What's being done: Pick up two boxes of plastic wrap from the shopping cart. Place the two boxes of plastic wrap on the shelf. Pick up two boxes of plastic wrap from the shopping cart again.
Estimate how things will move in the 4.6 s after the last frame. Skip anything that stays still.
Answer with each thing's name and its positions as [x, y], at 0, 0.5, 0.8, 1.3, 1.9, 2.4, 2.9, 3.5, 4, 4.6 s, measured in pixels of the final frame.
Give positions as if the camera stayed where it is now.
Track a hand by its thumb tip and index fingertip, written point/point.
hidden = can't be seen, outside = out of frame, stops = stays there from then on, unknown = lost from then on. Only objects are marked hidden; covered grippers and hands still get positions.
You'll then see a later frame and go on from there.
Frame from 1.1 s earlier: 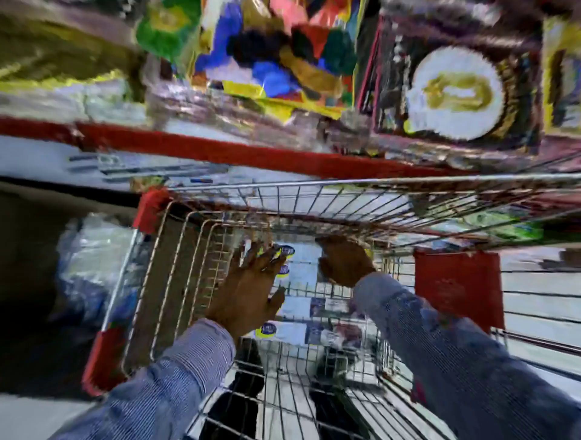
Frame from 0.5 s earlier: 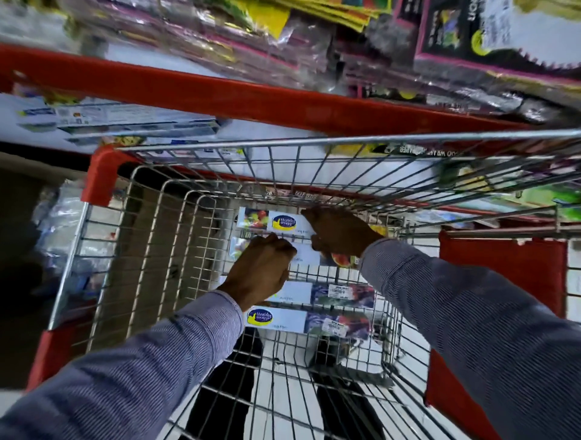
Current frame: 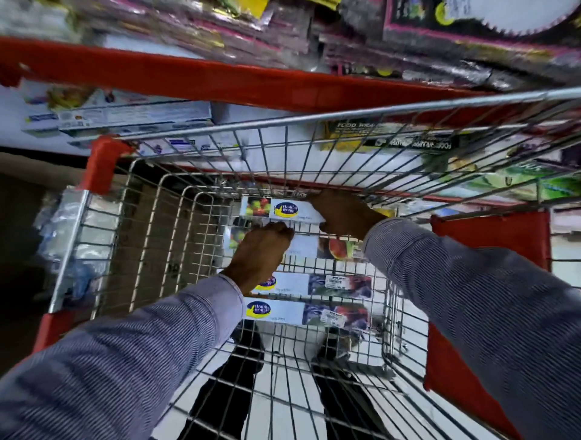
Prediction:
light blue plastic wrap box: [313, 211] [320, 100] hidden hidden hidden hidden hidden hidden hidden hidden
light blue plastic wrap box: [300, 245] [323, 261] hidden hidden hidden hidden hidden hidden hidden hidden
light blue plastic wrap box: [300, 284] [300, 284] [300, 284] [300, 284] [300, 284] [300, 284] [300, 284] [300, 284] [300, 284] [308, 254]
left hand: [262, 252]/[281, 237] [219, 307]/[257, 222] unknown
right hand: [327, 226]/[316, 205] [369, 138]/[340, 51] unknown

